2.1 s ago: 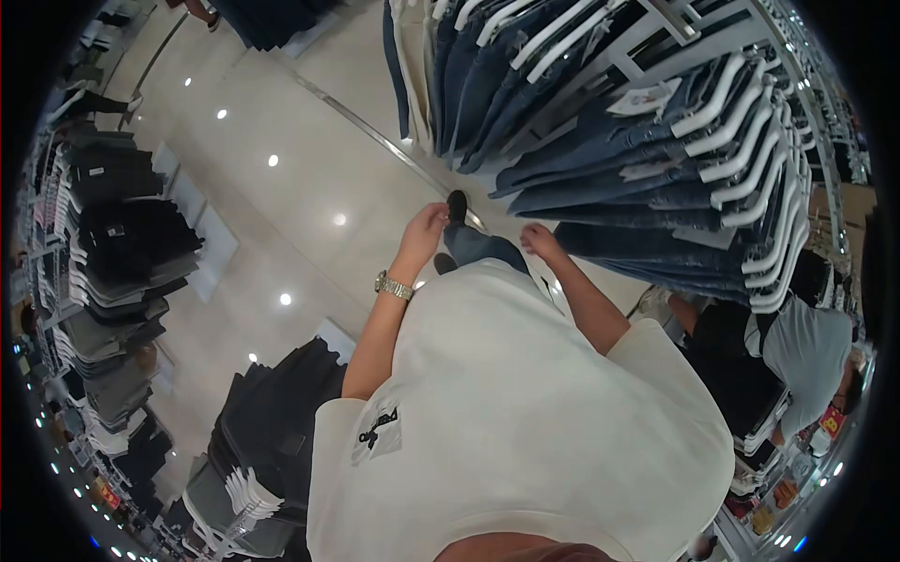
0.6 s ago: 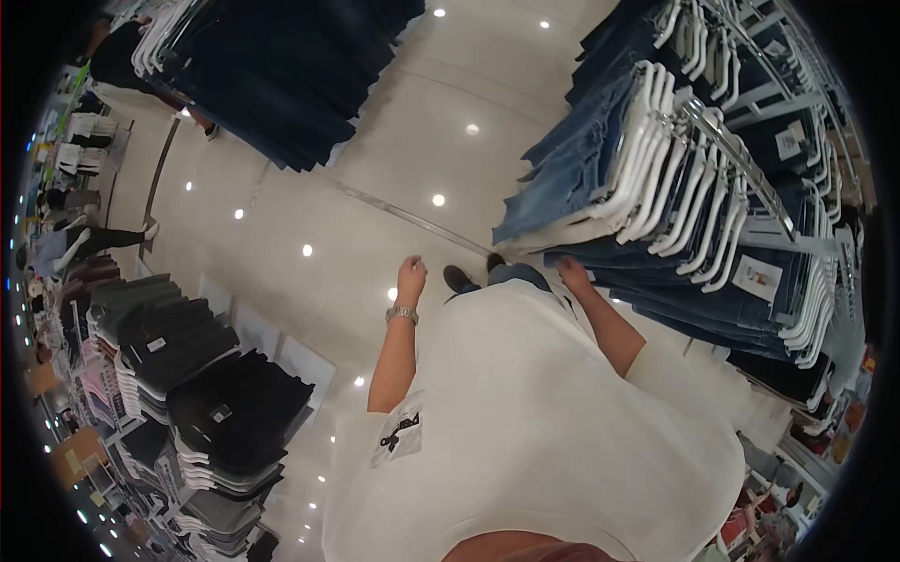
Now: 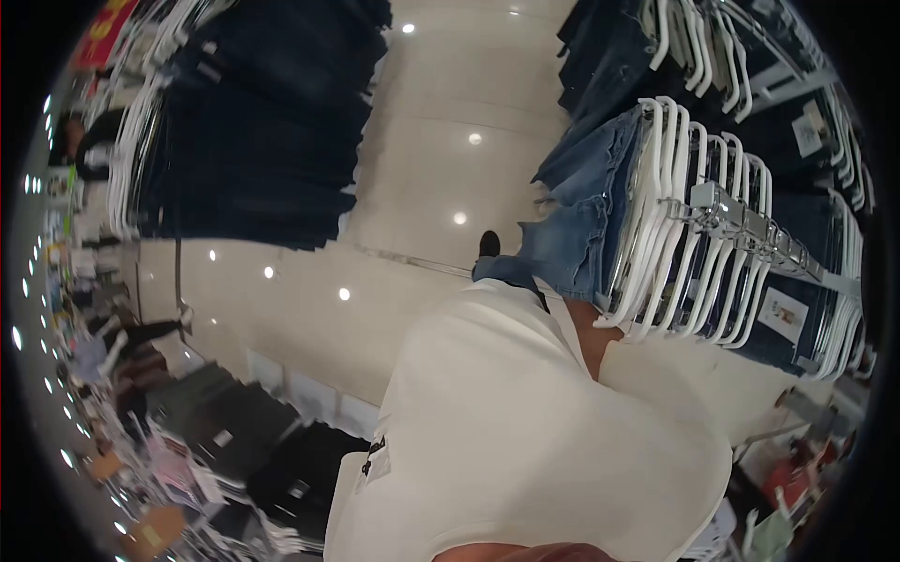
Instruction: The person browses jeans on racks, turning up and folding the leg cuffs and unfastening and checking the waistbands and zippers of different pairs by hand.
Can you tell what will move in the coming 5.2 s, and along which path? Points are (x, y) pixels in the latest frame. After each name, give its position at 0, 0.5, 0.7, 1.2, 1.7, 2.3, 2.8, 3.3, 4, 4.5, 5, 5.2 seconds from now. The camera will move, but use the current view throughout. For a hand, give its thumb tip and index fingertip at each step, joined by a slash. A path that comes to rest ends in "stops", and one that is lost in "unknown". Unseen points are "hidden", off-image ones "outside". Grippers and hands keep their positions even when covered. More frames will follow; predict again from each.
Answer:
left hand: (412, 349)/(410, 345) (395, 199)/(397, 200) (405, 170)/(407, 173) (361, 132)/(365, 137) (377, 111)/(376, 117) (425, 34)/(426, 38) (443, 20)/(443, 23) outside outside outside outside (424, 2)/(423, 8)
right hand: (568, 279)/(575, 281) (549, 297)/(543, 299) (529, 290)/(524, 293) (503, 180)/(500, 184) (606, 115)/(618, 126) (608, 123)/(606, 140) (562, 56)/(559, 64) outside/(621, 0) outside outside (588, 35)/(583, 43) (568, 43)/(569, 49)

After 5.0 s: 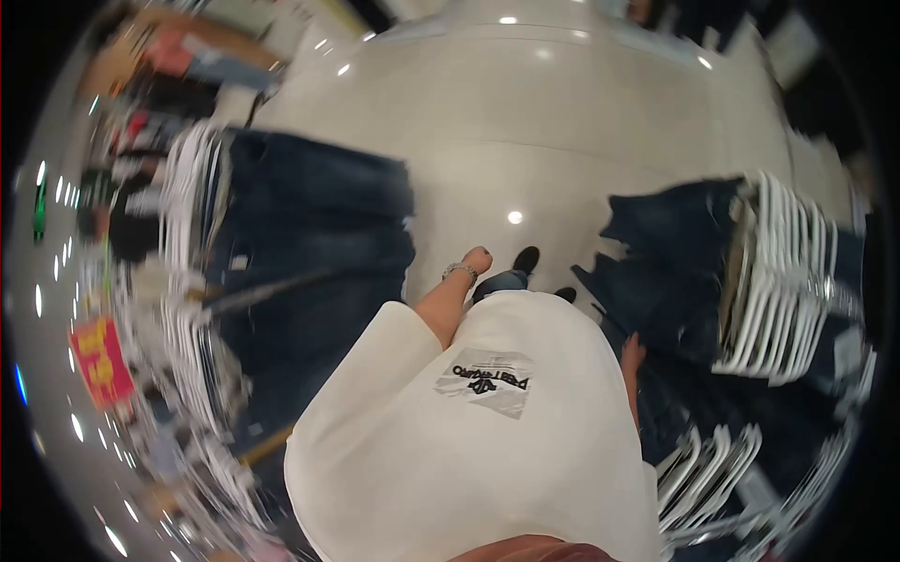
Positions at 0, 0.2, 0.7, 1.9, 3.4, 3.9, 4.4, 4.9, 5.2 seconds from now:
dark blue jeans with white pocket tag: (316, 176) (316, 176) (316, 176) (304, 217) (332, 224) (333, 234) (332, 228) (334, 253) (338, 266)
left hand: (487, 256)/(486, 255) (449, 286)/(449, 287) (392, 309)/(397, 310) (290, 249)/(281, 259) (413, 289)/(422, 289) (430, 311)/(438, 315) (417, 282)/(428, 279) (380, 302)/(386, 296) (376, 318)/(378, 311)
right hand: (633, 331)/(626, 337) (610, 326)/(610, 334) (562, 268)/(565, 275) (481, 196)/(485, 198) (373, 250)/(367, 253) (396, 265)/(404, 267) (430, 246)/(442, 248) (382, 223)/(398, 227) (373, 221)/(388, 233)

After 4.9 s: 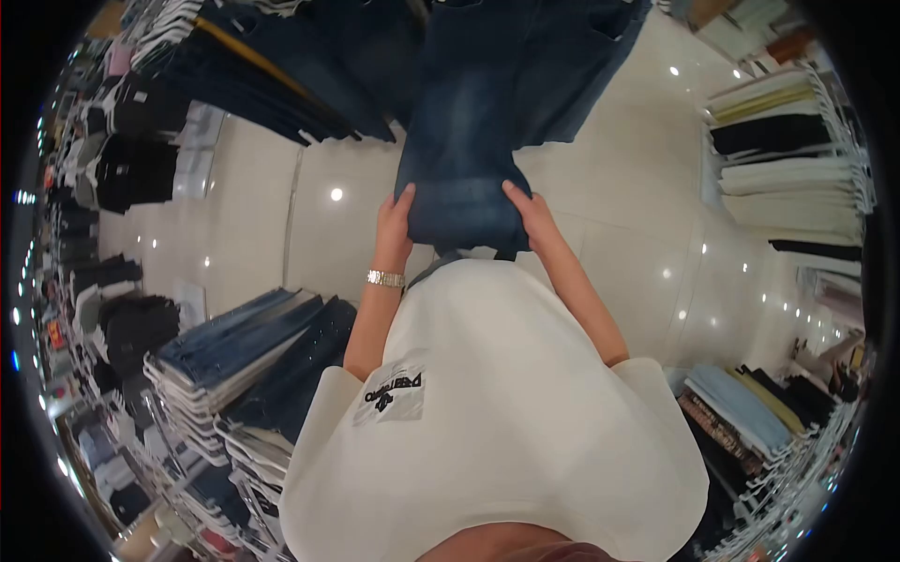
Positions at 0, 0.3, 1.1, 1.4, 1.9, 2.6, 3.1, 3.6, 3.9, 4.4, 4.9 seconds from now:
dark blue jeans with white pocket tag: (471, 98) (457, 113) (450, 138) (449, 127) (453, 108) (458, 125) (450, 140) (453, 150) (451, 154) (438, 156) (446, 156)
left hand: (411, 183)/(419, 183) (391, 191)/(400, 186) (380, 203)/(394, 202) (401, 250)/(414, 253) (380, 211)/(396, 208) (395, 208)/(411, 203) (384, 215)/(401, 207) (404, 260)/(420, 250) (403, 260)/(415, 251) (373, 241)/(384, 234) (383, 259)/(401, 250)
right hand: (506, 185)/(500, 193) (509, 187)/(493, 191) (495, 215)/(481, 211) (458, 233)/(457, 236) (468, 228)/(466, 230) (521, 199)/(505, 194) (484, 245)/(477, 228) (501, 240)/(493, 226) (495, 249)/(489, 230) (473, 268)/(474, 258) (492, 248)/(483, 239)

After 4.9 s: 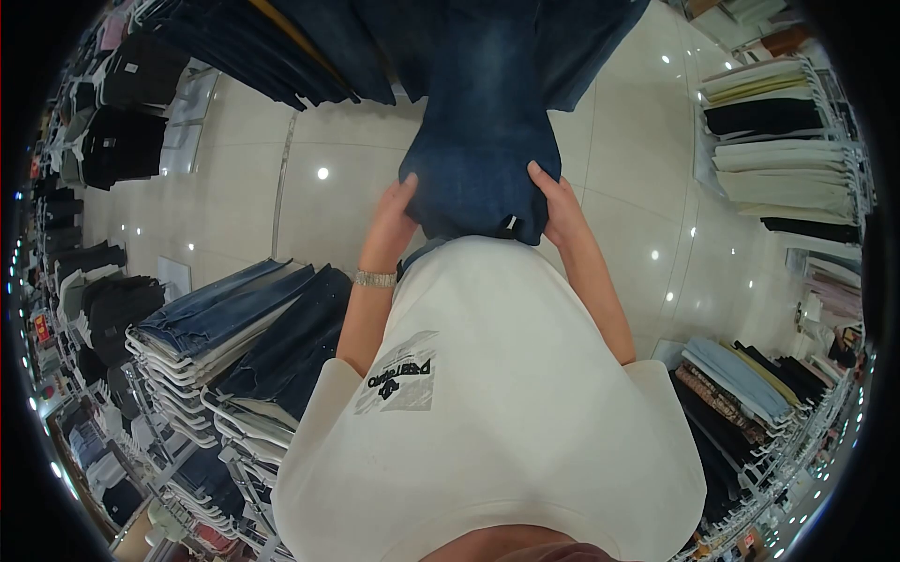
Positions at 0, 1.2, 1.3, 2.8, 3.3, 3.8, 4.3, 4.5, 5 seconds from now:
left hand: (412, 177)/(429, 172) (417, 164)/(429, 161) (416, 165)/(428, 162) (439, 167)/(420, 154) (480, 191)/(450, 135) (462, 187)/(473, 154) (451, 178)/(455, 166) (451, 177)/(453, 168) (458, 183)/(460, 176)
right hand: (534, 161)/(517, 161) (540, 158)/(516, 155) (537, 162)/(512, 161) (527, 149)/(516, 154) (520, 145)/(505, 147) (511, 154)/(497, 158) (511, 160)/(501, 162) (516, 159)/(515, 151) (491, 193)/(493, 162)

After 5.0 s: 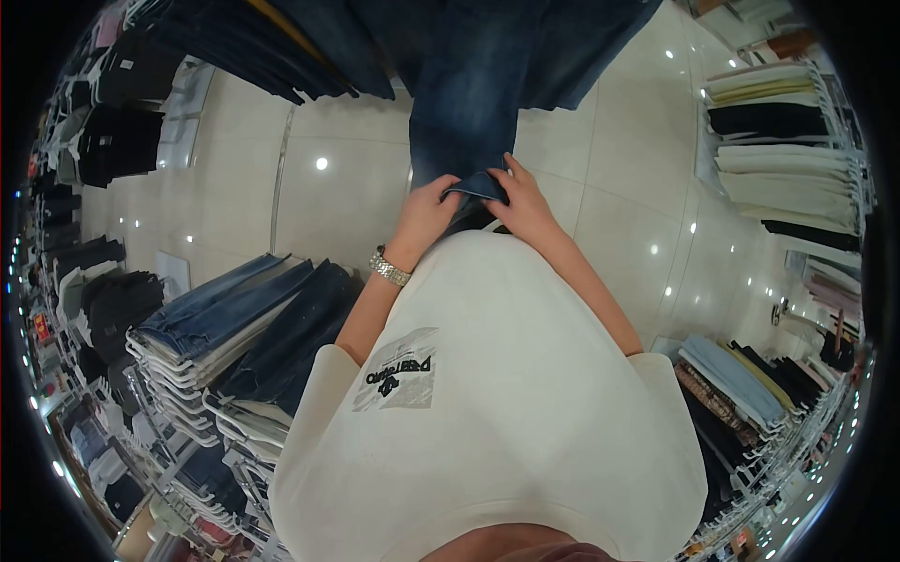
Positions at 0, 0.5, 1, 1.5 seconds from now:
left hand: (455, 192)/(458, 184) (456, 198)/(459, 182) (414, 192)/(416, 177) (410, 196)/(417, 181)
right hand: (490, 201)/(492, 170) (517, 183)/(512, 170) (521, 183)/(519, 172) (527, 188)/(524, 177)

